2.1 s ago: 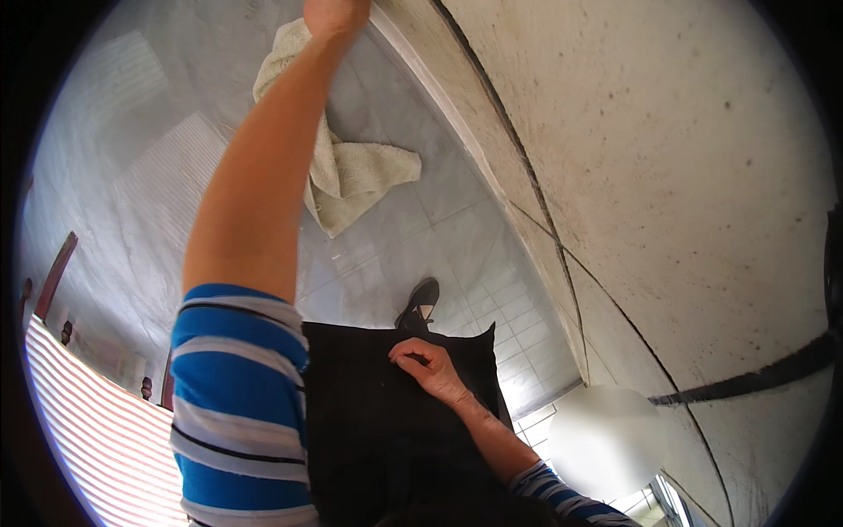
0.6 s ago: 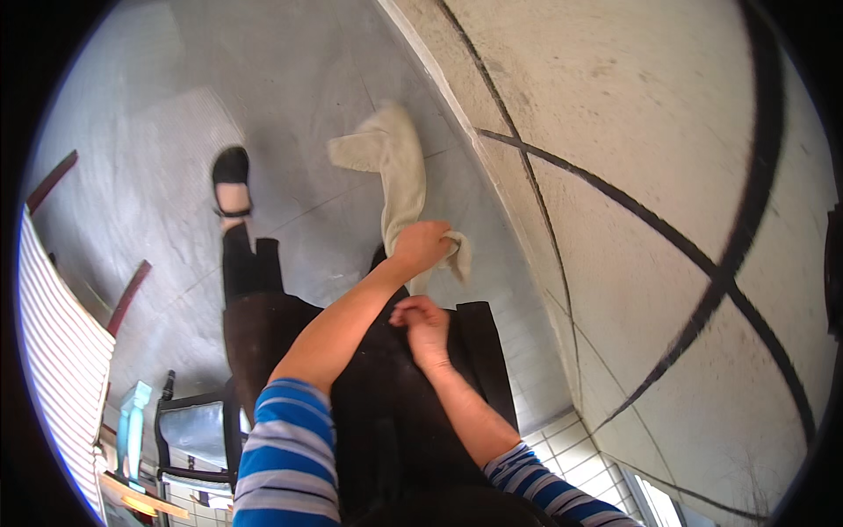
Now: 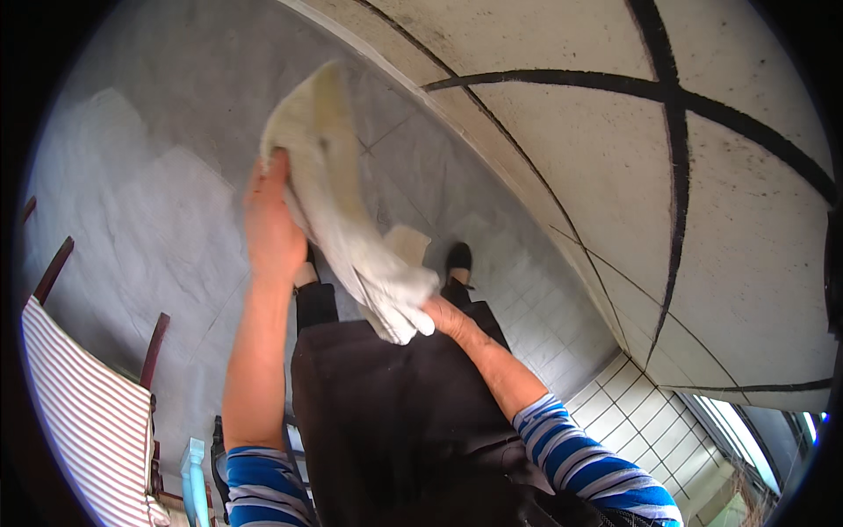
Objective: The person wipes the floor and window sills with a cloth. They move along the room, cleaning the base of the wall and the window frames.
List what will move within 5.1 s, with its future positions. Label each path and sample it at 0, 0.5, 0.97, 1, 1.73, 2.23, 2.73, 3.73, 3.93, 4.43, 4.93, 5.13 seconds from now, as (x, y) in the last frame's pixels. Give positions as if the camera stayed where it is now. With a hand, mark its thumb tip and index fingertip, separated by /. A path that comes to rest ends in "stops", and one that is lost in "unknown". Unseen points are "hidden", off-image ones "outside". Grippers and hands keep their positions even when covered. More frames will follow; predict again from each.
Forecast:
off-white cleaning towel: (340, 217) (416, 213) (444, 215) (444, 227) (460, 220) (447, 232) (416, 211) (451, 224) (453, 208) (419, 282) (454, 257) (471, 260)
left hand: (287, 162)/(298, 144) (365, 82)/(359, 71) (477, 179)/(476, 168) (478, 186)/(476, 176) (485, 192)/(487, 179) (442, 119)/(435, 122) (379, 126)/(372, 118) (430, 106)/(426, 99) (473, 203)/(477, 194) (373, 204)/(371, 195) (428, 123)/(423, 113) (449, 128)/(443, 121)
right hand: (394, 305)/(385, 296) (440, 317)/(431, 286) (445, 326)/(437, 313) (444, 327)/(436, 314) (439, 328)/(434, 312) (446, 314)/(442, 298) (440, 322)/(435, 303) (451, 306)/(445, 287) (440, 318)/(434, 305) (450, 345)/(443, 327) (466, 346)/(458, 321) (480, 341)/(473, 318)

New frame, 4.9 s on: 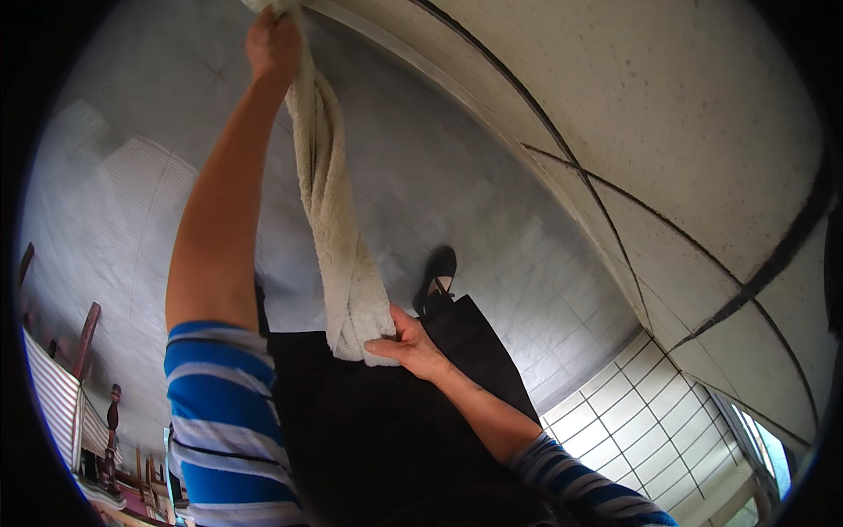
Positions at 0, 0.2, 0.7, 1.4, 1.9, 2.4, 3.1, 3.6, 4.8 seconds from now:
off-white cleaning towel: (329, 198) (375, 202) (441, 250) (430, 273) (431, 214) (485, 260) (452, 276) (392, 317) (652, 409)
left hand: (283, 17)/(284, 10) (335, 22)/(331, 19) (434, 172)/(430, 154) (522, 195)/(516, 185) (444, 88)/(435, 86) (485, 202)/(485, 194) (545, 256)/(542, 254) (419, 263)/(410, 251) (126, 430)/(126, 415)
right hand: (367, 348)/(364, 305) (395, 340)/(391, 299) (390, 357)/(383, 331) (410, 349)/(409, 321) (423, 350)/(415, 326) (405, 362)/(404, 339) (433, 360)/(424, 337) (415, 358)/(406, 342) (697, 391)/(666, 375)

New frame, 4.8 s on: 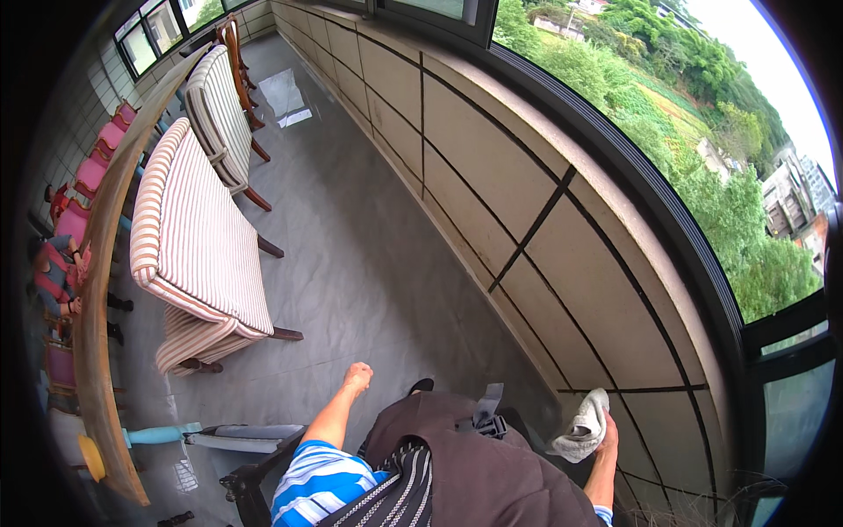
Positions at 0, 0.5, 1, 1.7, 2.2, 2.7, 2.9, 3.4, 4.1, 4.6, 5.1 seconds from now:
off-white cleaning towel: (584, 428) (569, 439) (576, 476) (582, 423) (617, 387) (598, 302) (549, 245) (445, 94) (666, 279) (701, 404) (665, 259)
left hand: (371, 372)/(371, 371) (379, 371)/(379, 367) (444, 351)/(444, 344) (537, 388)/(554, 381) (618, 373)/(626, 369) (596, 330)/(583, 295) (544, 230)/(538, 203) (457, 78)/(451, 68) (663, 301)/(679, 288) (711, 408)/(714, 405) (621, 159)/(623, 154)
right hand: (593, 410)/(583, 412) (590, 447)/(585, 447) (595, 471)/(588, 473) (626, 438)/(617, 433) (602, 427)/(604, 392) (579, 352)/(602, 314) (636, 325)/(654, 298) (708, 395)/(713, 390) (707, 382)/(712, 377) (719, 401)/(733, 403) (659, 256)/(658, 224)

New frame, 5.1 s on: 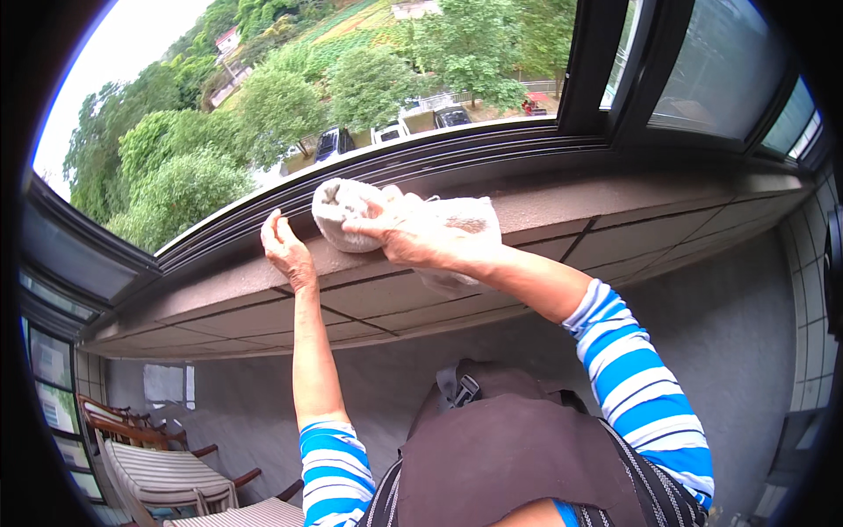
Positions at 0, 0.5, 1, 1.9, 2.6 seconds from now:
off-white cleaning towel: (402, 231) (646, 212) (598, 201) (610, 164) (299, 223)
left hand: (282, 219)/(279, 209) (279, 227)/(270, 216) (272, 228)/(262, 216) (285, 229)/(272, 218) (231, 257)/(226, 251)
right hand: (395, 238)/(356, 225) (667, 199)/(656, 182) (573, 211)/(549, 198) (643, 174)/(612, 150) (283, 272)/(266, 266)

